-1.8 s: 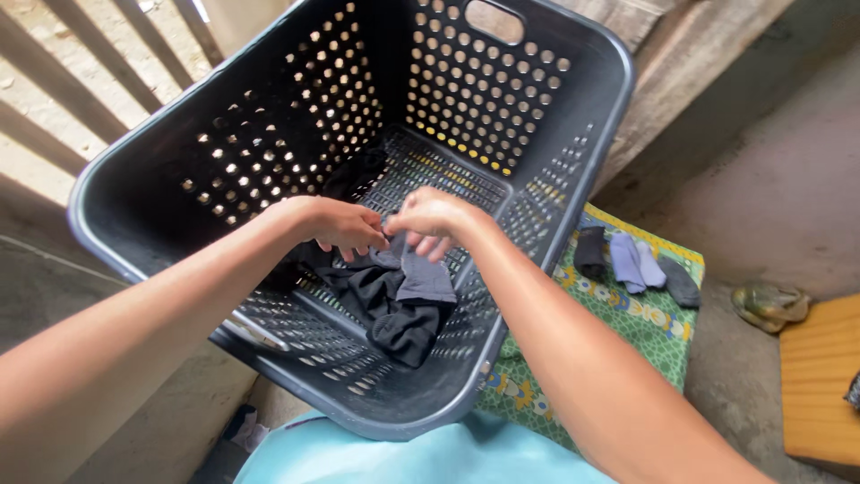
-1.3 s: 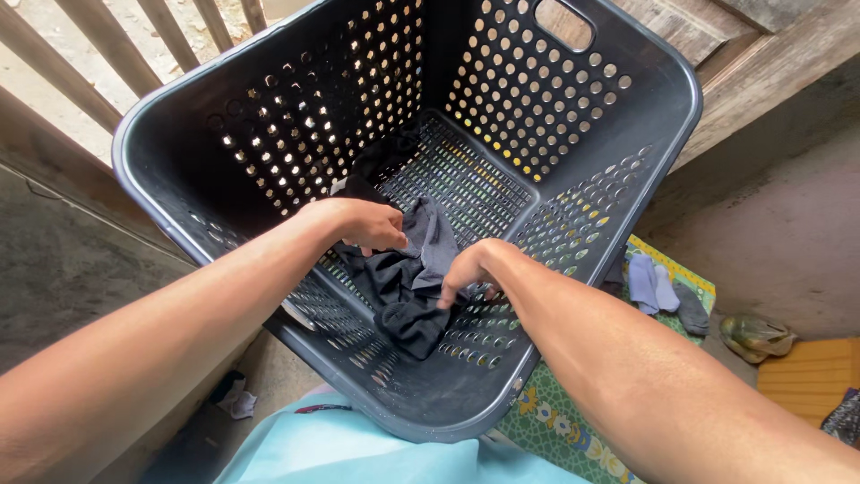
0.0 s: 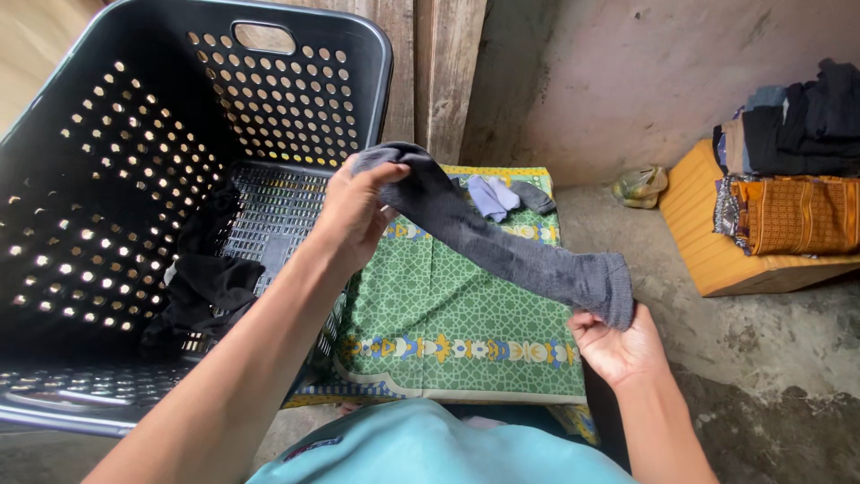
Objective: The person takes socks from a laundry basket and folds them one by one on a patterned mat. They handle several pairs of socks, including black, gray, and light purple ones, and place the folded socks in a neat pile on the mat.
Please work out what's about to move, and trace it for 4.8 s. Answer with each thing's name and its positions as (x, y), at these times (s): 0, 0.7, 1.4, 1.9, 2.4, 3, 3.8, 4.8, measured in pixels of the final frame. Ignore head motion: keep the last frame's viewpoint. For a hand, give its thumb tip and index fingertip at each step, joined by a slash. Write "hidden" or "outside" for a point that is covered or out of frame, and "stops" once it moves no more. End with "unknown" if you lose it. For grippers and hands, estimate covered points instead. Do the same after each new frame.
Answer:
dark gray sock: (490, 245) (510, 292) (513, 282) (525, 297) (526, 302) (540, 306) (522, 308) (525, 312)
left hand: (401, 170)/(394, 152) (428, 319)/(419, 319) (460, 278)/(452, 279) (456, 298)/(438, 296) (460, 309)/(456, 315) (471, 315)/(478, 316) (464, 317)/(466, 317) (462, 310)/(464, 313)
right hand: (615, 285)/(608, 286) (596, 383)/(583, 394) (531, 282)/(528, 288) (459, 296)/(455, 297) (472, 305)/(471, 304) (484, 312)/(479, 314) (480, 320)/(479, 321) (478, 332)/(490, 335)

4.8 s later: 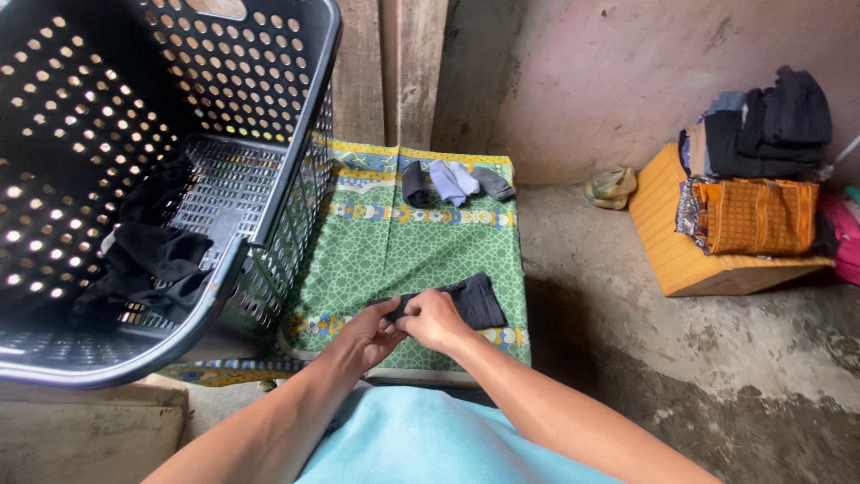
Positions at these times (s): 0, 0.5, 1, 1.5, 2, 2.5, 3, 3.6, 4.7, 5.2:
dark gray sock: (457, 304) (424, 299) (434, 297) (438, 296) (408, 300) (395, 301) (389, 311) (382, 313) (375, 303) (378, 303)
left hand: (394, 299)/(398, 301) (380, 299)/(384, 299) (383, 307)/(390, 310) (387, 311)/(399, 310) (377, 297)/(383, 300) (379, 304)/(387, 310) (382, 311)/(390, 314) (359, 298)/(392, 316) (368, 299)/(376, 302) (370, 291)/(380, 293)
right hand: (400, 321)/(413, 325) (391, 317)/(398, 323) (398, 317)/(403, 324) (394, 332)/(403, 328) (392, 314)/(398, 318) (393, 320)/(399, 315) (391, 321)/(394, 318) (400, 328)/(394, 323) (378, 323)/(390, 323) (377, 313)/(381, 313)

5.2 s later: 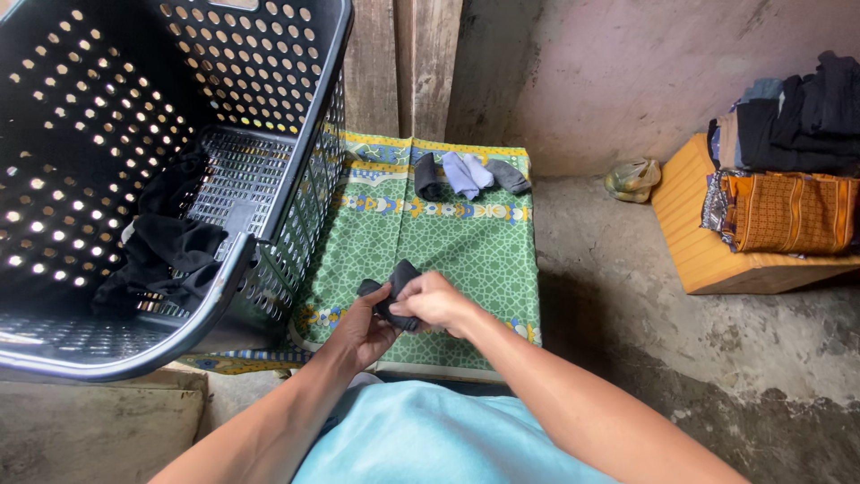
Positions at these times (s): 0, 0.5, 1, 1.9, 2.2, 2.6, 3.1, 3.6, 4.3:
dark gray sock: (394, 296) (401, 282) (391, 287) (414, 280) (402, 275) (389, 244) (366, 211) (393, 209) (392, 210)
left hand: (386, 284)/(396, 287) (390, 278)/(408, 283) (392, 281)/(406, 282) (406, 271)/(420, 280) (395, 259)/(406, 271) (379, 240)/(389, 239) (368, 207)/(374, 211) (380, 185)/(391, 206) (375, 189)/(382, 203)
right hand: (393, 306)/(397, 306) (402, 318)/(393, 300) (393, 311)/(404, 311) (429, 272)/(433, 272) (431, 268)/(439, 270) (365, 261)/(376, 251) (367, 215)/(372, 221) (415, 209)/(421, 205) (400, 220)/(397, 221)

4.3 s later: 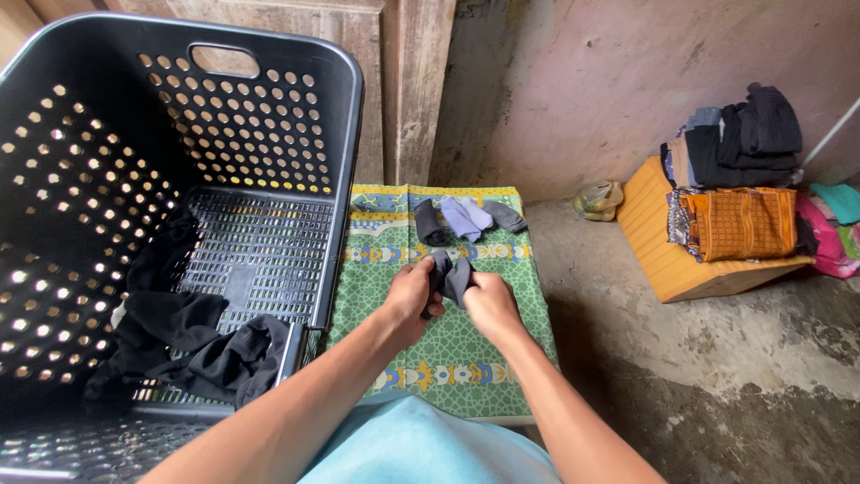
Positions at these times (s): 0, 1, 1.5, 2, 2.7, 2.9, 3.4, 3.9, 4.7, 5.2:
dark gray sock: (449, 277) (445, 297) (438, 317) (427, 317) (426, 304) (423, 313) (434, 303) (421, 299) (440, 331) (434, 336)
left hand: (428, 257)/(433, 269) (444, 273)/(443, 282) (434, 294)/(425, 301) (401, 297)/(398, 297) (408, 292)/(423, 295) (418, 300)/(431, 303) (404, 289)/(396, 285) (388, 283)/(387, 285) (451, 319)/(448, 320) (449, 334)/(440, 326)
right hand: (463, 289)/(456, 288) (454, 298)/(445, 288) (462, 298)/(457, 270) (450, 310)/(441, 292) (453, 297)/(445, 294) (447, 295)/(451, 298) (449, 294)/(440, 300) (438, 285)/(428, 298) (462, 307)/(466, 303) (462, 316)/(458, 308)

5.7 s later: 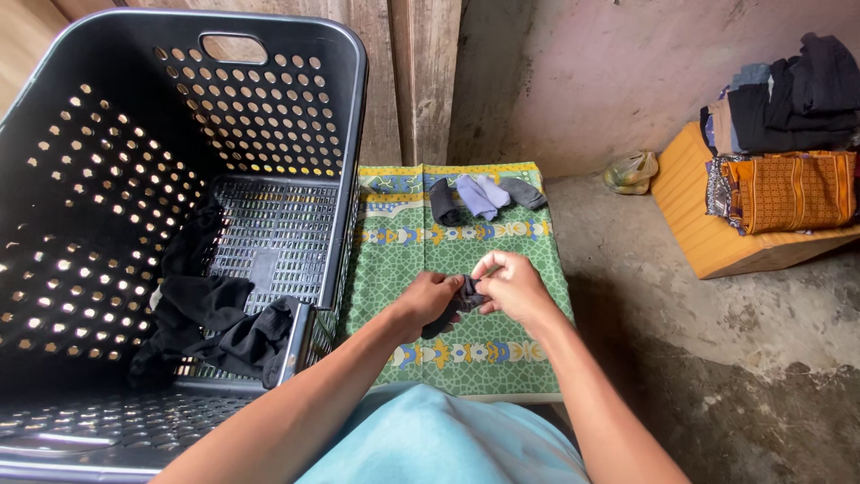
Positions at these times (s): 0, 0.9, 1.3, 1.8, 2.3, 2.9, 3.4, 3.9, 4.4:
dark gray sock: (454, 302) (442, 314) (441, 304) (445, 308) (450, 311) (451, 325) (458, 313) (474, 311) (480, 316)
left hand: (460, 277)/(465, 293) (447, 301)/(448, 302) (446, 300)/(447, 295) (467, 287)/(458, 297) (458, 292)/(457, 304) (461, 309)/(467, 307) (464, 300)/(453, 299) (476, 309)/(466, 309) (461, 299)/(454, 304)
right hand: (479, 286)/(475, 280) (473, 315)/(479, 312) (466, 298)/(475, 300) (479, 274)/(485, 278) (480, 292)/(479, 296) (482, 290)/(480, 299) (482, 292)/(479, 283) (495, 294)/(490, 283) (503, 284)/(492, 290)

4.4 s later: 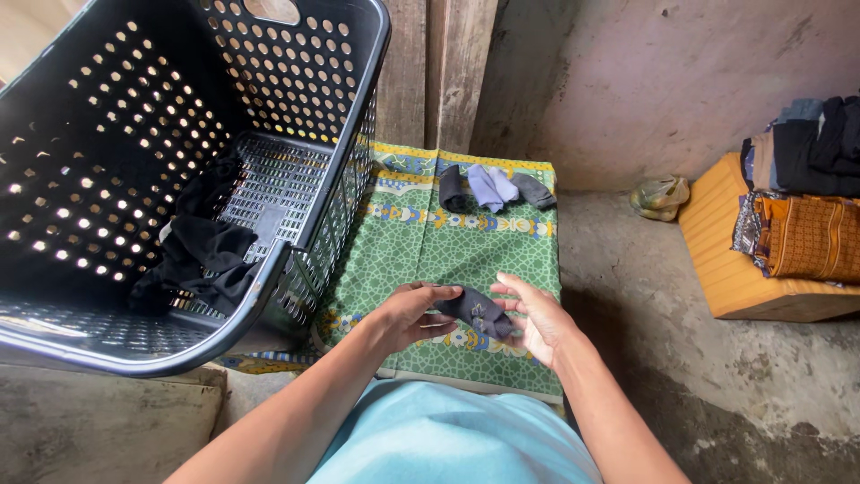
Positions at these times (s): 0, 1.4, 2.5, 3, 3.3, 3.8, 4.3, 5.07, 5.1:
dark gray sock: (474, 311) (453, 171) (398, 182) (398, 182) (398, 182) (398, 182) (398, 182) hidden hidden
black sock with white logo: (230, 286) (230, 286) (230, 286) (230, 286) (230, 286) (306, 328) (192, 183) (236, 169) (250, 166)
left hand: (458, 291)/(451, 294) (398, 244)/(404, 251) (339, 117)/(357, 122) (180, 200)/(199, 208) (175, 262)/(178, 268) (175, 281)/(194, 275) (173, 293)/(195, 286) (168, 113)/(185, 106) (170, 106)/(187, 98)
right hand: (503, 282)/(492, 288) (452, 188)/(463, 186) (408, 139)/(416, 130) (200, 111)/(183, 102) (201, 247)/(224, 240) (298, 296)/(318, 280) (224, 151)/(228, 131) (215, 164)/(199, 129) (230, 160)/(214, 128)

